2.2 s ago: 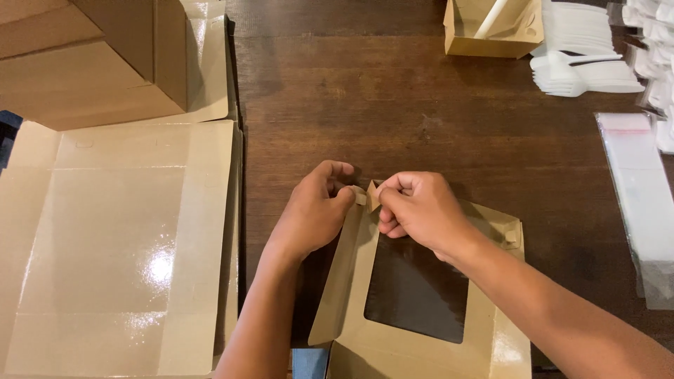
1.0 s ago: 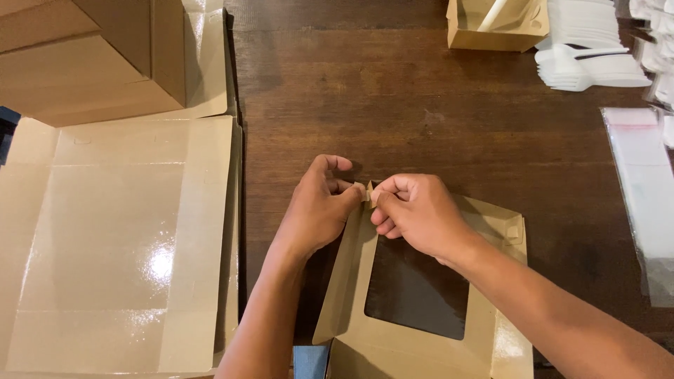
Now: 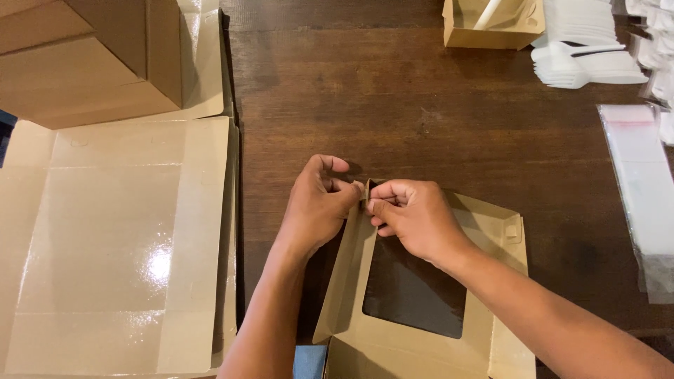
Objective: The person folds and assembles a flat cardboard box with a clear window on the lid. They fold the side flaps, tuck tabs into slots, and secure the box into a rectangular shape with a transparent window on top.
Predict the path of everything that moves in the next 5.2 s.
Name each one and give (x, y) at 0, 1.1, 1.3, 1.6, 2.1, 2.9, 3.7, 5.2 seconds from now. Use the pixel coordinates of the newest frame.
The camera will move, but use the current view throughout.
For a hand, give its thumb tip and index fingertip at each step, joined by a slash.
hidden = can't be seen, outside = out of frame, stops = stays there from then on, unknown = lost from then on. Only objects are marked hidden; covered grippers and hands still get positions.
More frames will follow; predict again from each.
cardboard box with clear window: (420, 293) (420, 292) (421, 292) (422, 292) (423, 293) (424, 291) (430, 280) (428, 133)
left hand: (354, 193)/(346, 175) (357, 188)/(359, 183) (358, 189)/(361, 184) (361, 188)/(366, 184) (362, 193)/(369, 187) (353, 196)/(346, 201) (354, 186)/(341, 201) (327, 110)/(319, 82)
right hand: (371, 204)/(367, 199) (367, 203)/(368, 201) (366, 204)/(369, 200) (374, 197)/(367, 200) (376, 198)/(366, 206) (442, 187)/(434, 168) (506, 192)/(503, 194) outside

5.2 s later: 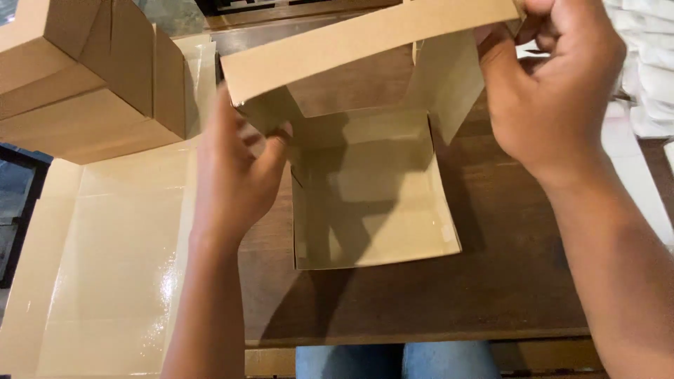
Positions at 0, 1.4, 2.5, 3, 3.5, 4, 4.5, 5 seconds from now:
cardboard box with clear window: (369, 142) (373, 148) (381, 185) (393, 204) (384, 209) (368, 175) stops
left hand: (283, 130)/(276, 108) (280, 150)/(268, 172) (283, 187)/(286, 149) (319, 251)/(274, 156) (308, 289)/(272, 233) (303, 234)/(295, 203) (294, 226)/(303, 217) (301, 262)/(296, 244)
right hand: (488, 19)/(502, 13) (455, 115)/(458, 126) (447, 152)/(431, 130) (439, 184)/(429, 118) (512, 236)/(496, 185) (455, 218)/(454, 172) (441, 219)/(441, 188) (444, 222)/(447, 178)

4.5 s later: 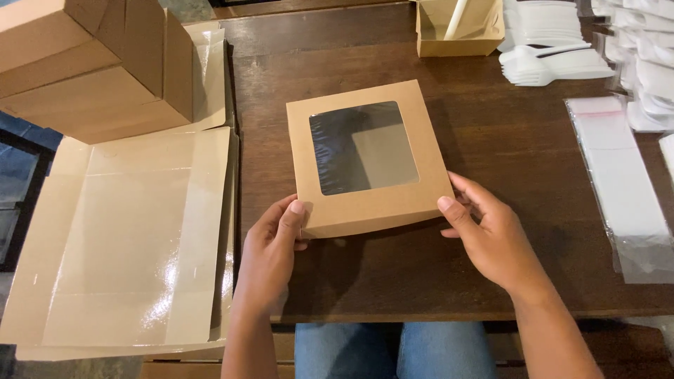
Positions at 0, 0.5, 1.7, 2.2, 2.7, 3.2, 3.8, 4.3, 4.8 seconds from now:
cardboard box with clear window: (369, 158) (369, 159) (365, 157) (364, 158) (363, 158) (364, 156) (374, 158) (375, 164) (378, 190)
left hand: (299, 202)/(307, 197) (304, 240)/(299, 223) (301, 236)/(303, 233) (318, 238)/(303, 230) (298, 222)/(297, 211) (303, 210)/(291, 175) (309, 112)/(308, 90) (288, 116)/(303, 99) (289, 143)/(305, 133)
right hand: (441, 200)/(442, 173) (443, 203)/(447, 163) (403, 235)/(415, 179) (402, 232)/(413, 181) (406, 230)/(413, 181) (413, 229)/(416, 182) (371, 126)/(393, 80) (301, 171)/(318, 117) (332, 279)/(305, 234)

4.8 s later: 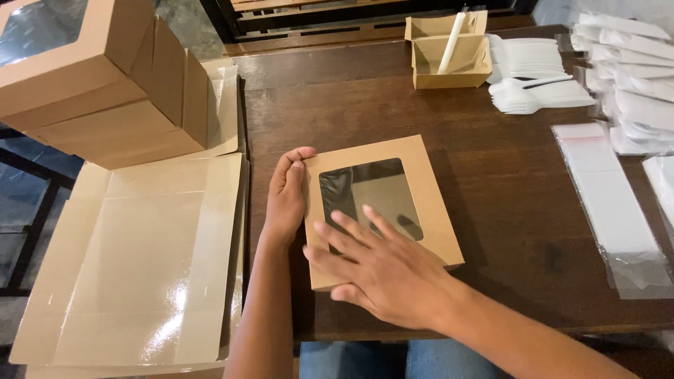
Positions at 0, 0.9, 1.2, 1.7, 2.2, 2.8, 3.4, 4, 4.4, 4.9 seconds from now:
cardboard box with clear window: (379, 211) (401, 206) (384, 195) (386, 210) (388, 214) (398, 215) (384, 208) (381, 202) (397, 193) (397, 193)
left hand: (296, 168)/(310, 159) (376, 257)/(316, 200) (372, 246)/(303, 207) (408, 292)/(340, 262) (318, 200)/(311, 174) (332, 223)/(318, 193) (335, 242)/(303, 224) (424, 309)/(370, 272) (325, 203)/(309, 180) (332, 225)/(318, 200)
right hand: (338, 296)/(313, 252) (452, 162)/(453, 139) (468, 194)/(434, 170) (455, 177)/(465, 161) (449, 156)/(468, 127) (449, 181)/(449, 153) (465, 194)/(448, 176) (448, 190)/(474, 168) (455, 170)/(481, 138) (454, 188)/(457, 160)

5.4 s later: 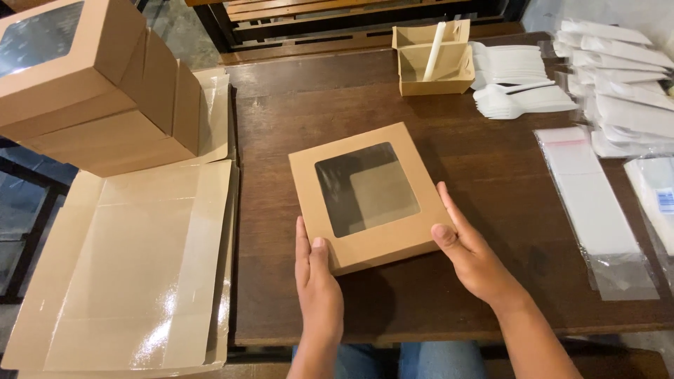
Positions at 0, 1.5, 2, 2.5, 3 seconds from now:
left hand: (317, 243)/(297, 222) (316, 228)/(302, 201) (316, 232)/(297, 209) (341, 252)/(306, 233) (361, 277)/(309, 249)
right hand: (439, 222)/(443, 182) (432, 189)/(432, 162) (447, 196)/(437, 173) (443, 195)/(443, 170) (431, 183)/(463, 154)

